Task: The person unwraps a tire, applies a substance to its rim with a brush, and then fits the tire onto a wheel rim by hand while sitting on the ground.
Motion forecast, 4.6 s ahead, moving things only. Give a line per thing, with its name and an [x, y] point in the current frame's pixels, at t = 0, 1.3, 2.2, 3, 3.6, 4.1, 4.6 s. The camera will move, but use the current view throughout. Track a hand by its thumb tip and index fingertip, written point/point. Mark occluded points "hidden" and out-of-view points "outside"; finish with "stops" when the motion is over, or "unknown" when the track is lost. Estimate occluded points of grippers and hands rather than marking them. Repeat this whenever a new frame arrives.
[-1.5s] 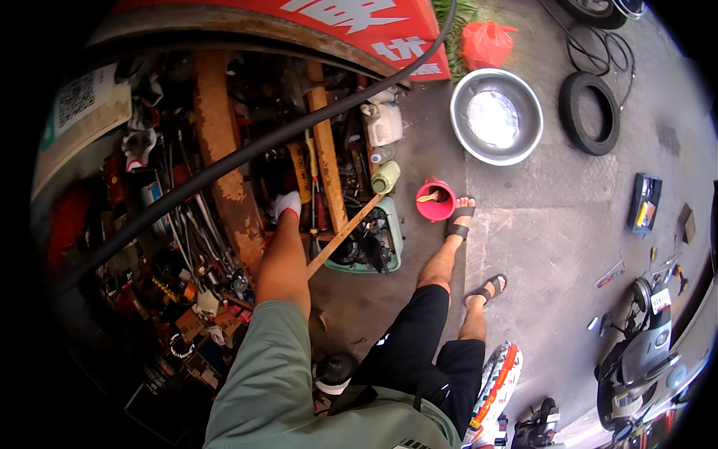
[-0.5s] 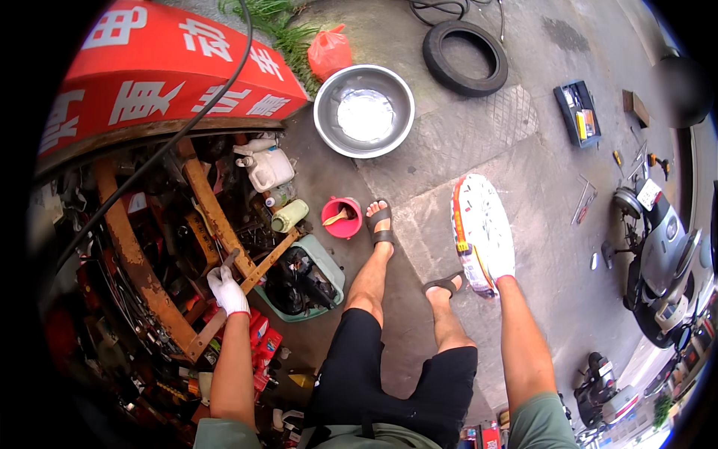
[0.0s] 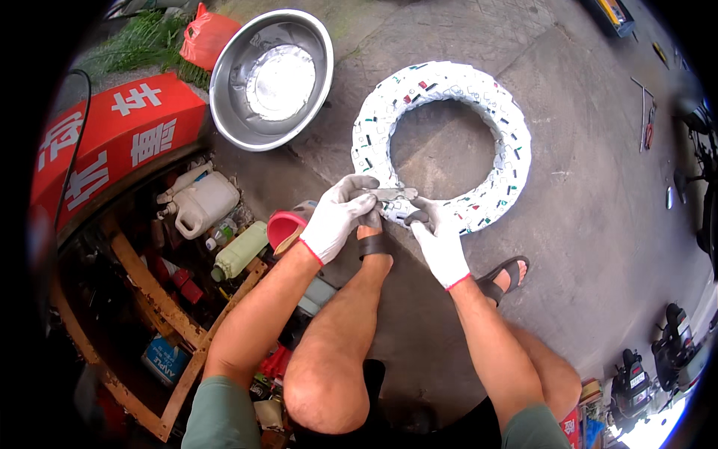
new black scooter tire: [442, 148] [456, 135] [453, 136] [454, 136] [454, 142] [454, 157] [456, 158]
white and silver foil tire wrapping: [442, 148] [456, 135] [453, 136] [454, 136] [454, 142] [454, 157] [456, 158]
small metal knife: [390, 194] [393, 120] [436, 103] [407, 128] [404, 151] [403, 126] [404, 145]
left hand: [367, 194]/[370, 185] [382, 108]/[383, 114] [381, 112]/[365, 88] [387, 112]/[372, 87] [400, 129]/[381, 82] [399, 120]/[397, 87] [410, 118]/[401, 82]
right hand: [413, 221]/[415, 197] [406, 137]/[412, 112] [438, 113]/[437, 108] [405, 132]/[407, 133] [403, 159]/[408, 160] [404, 135]/[408, 137] [404, 145]/[401, 140]

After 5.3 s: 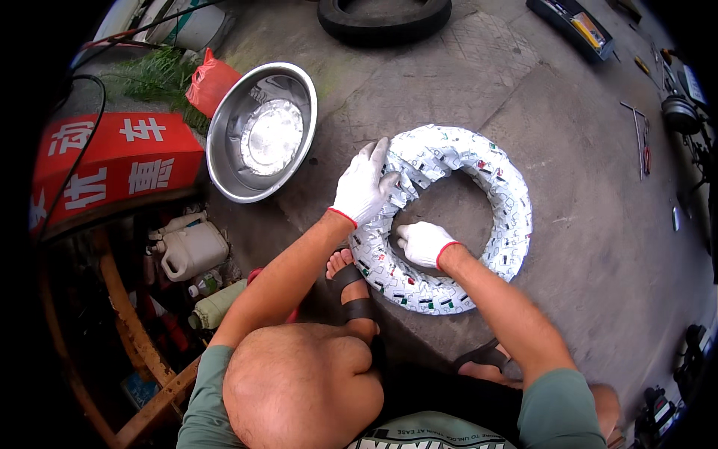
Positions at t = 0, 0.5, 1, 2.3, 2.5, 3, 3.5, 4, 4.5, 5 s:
small metal knife: [394, 233] [400, 194] hidden [392, 242] [401, 196] [400, 200] [400, 205] [399, 210] [400, 198] [401, 186]
left hand: [394, 176]/[382, 139] [395, 176]/[385, 134] [387, 174]/[380, 143] [400, 173]/[394, 131] [403, 170]/[398, 130] [384, 212]/[346, 166] [407, 184]/[402, 140] [400, 190]/[392, 146] [411, 167]/[422, 127] [400, 171]/[397, 137]
right hand: [401, 241]/[404, 240] [399, 197]/[399, 200] [398, 195]/[399, 195] [398, 232]/[403, 235] [404, 198]/[405, 202] [387, 243]/[388, 243] [410, 185]/[410, 183] [397, 212]/[398, 211] [402, 183]/[405, 184] [404, 191]/[407, 189]

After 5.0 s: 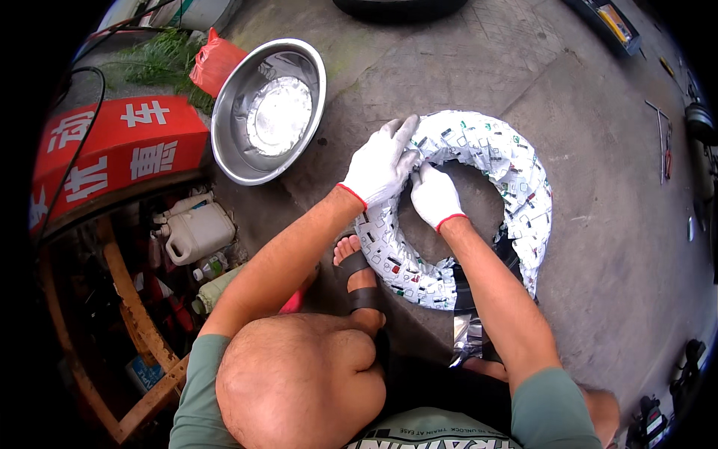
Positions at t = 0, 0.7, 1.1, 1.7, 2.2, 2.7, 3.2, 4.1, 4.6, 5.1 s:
small metal knife: [414, 171] hidden hidden [416, 197] [411, 202] [407, 206] [403, 211] [408, 202] [414, 181] [440, 176]
left hand: [414, 156]/[412, 119] [419, 152]/[420, 118] [417, 148]/[420, 116] [413, 179]/[384, 128] [423, 163]/[436, 113] [424, 166]/[420, 117] [422, 166]/[421, 116] [420, 171]/[411, 120] [444, 147]/[451, 105] [447, 147]/[456, 108]
right hand: [417, 176]/[420, 174] [427, 184]/[427, 188] [437, 168]/[432, 177] [414, 200]/[413, 197] [411, 181]/[410, 176] [409, 188]/[411, 184] [407, 215]/[410, 215] [408, 206]/[407, 206] [412, 187]/[413, 183] [430, 187]/[431, 189]

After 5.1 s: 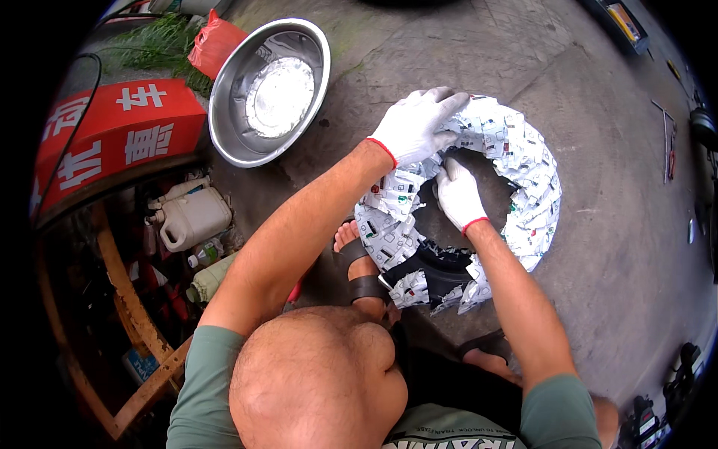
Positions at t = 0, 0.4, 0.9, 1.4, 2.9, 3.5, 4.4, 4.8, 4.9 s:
new black scooter tire: [459, 202] [454, 202] [454, 203] [453, 204] [446, 217] [454, 210] [464, 204] stops
white and silver foil tire wrapping: [459, 200] [454, 200] [454, 200] [453, 202] [443, 208] [452, 202] [462, 191] [468, 182] [471, 183]
small metal knife: [441, 165] [409, 235] hidden hidden [198, 158] hidden hidden hidden hidden
left hand: [450, 135]/[460, 95] [447, 138]/[457, 97] [450, 132]/[455, 93] [453, 134]/[456, 95] [200, 164]/[199, 167] [119, 311]/[110, 315] [460, 155]/[471, 149] [476, 139]/[487, 136] [474, 130]/[485, 128]
right hand: [431, 176]/[431, 178] [407, 241]/[409, 238] [448, 153]/[441, 161] [411, 205]/[415, 202] [398, 150]/[379, 140] [492, 92]/[479, 85] [509, 201]/[514, 170] [554, 173]/[567, 149] [548, 175]/[561, 151]

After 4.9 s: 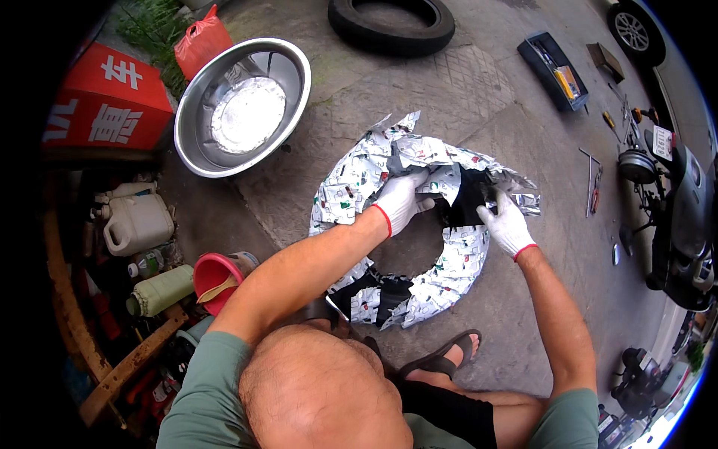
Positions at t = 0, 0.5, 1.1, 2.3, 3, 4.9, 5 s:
new black scooter tire: [407, 230] [404, 222] [396, 222] [492, 216] [313, 176] [312, 121] [354, 110]
white and silver foil tire wrapping: [413, 213] [393, 208] [398, 203] [517, 162] [489, 212] [501, 224] [504, 238]
left hand: [421, 167]/[430, 166] [413, 176]/[422, 169] [410, 193]/[402, 191] [478, 221]/[490, 176] [242, 106]/[289, 92] [258, 137]/[220, 64] [304, 119]/[257, 38]
right hand: [480, 208]/[492, 188] [471, 182]/[492, 162] [437, 137]/[439, 128] [546, 188]/[545, 180] [588, 248]/[592, 250] [523, 230]/[517, 218] [525, 242]/[521, 238]

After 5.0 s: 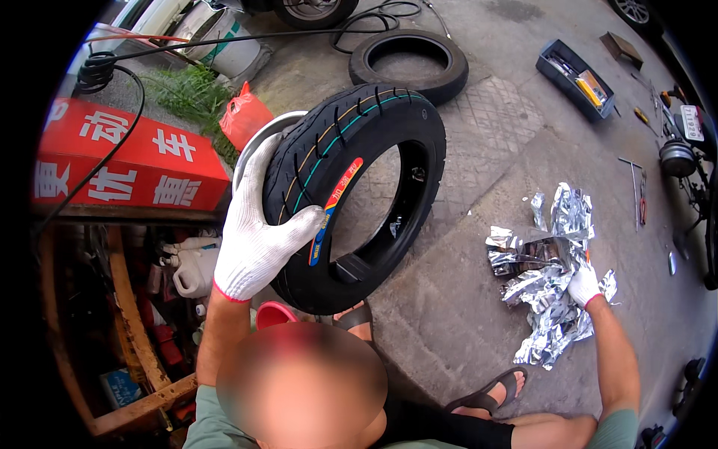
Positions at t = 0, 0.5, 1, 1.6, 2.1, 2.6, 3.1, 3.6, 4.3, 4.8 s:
new black scooter tire: [355, 199] [434, 145] [432, 159] [415, 170] [374, 174] [371, 157] [284, 173] [243, 311] [137, 131] [141, 68]
white and silver foil tire wrapping: [552, 272] [520, 285] [505, 296] [620, 365] hidden hidden hidden outside outside [201, 12]
left hand: [318, 213]/[276, 145] [403, 230]/[385, 110] [391, 242]/[375, 133] [390, 268]/[349, 170] [409, 246]/[375, 163] [427, 198]/[366, 135] [317, 225]/[217, 231] [259, 336]/[211, 388] [133, 89]/[113, 215] [127, 26]/[99, 111]
right hand: [573, 273]/[568, 270] [514, 303]/[508, 291] [502, 308]/[506, 304] [654, 376]/[647, 370] unknown

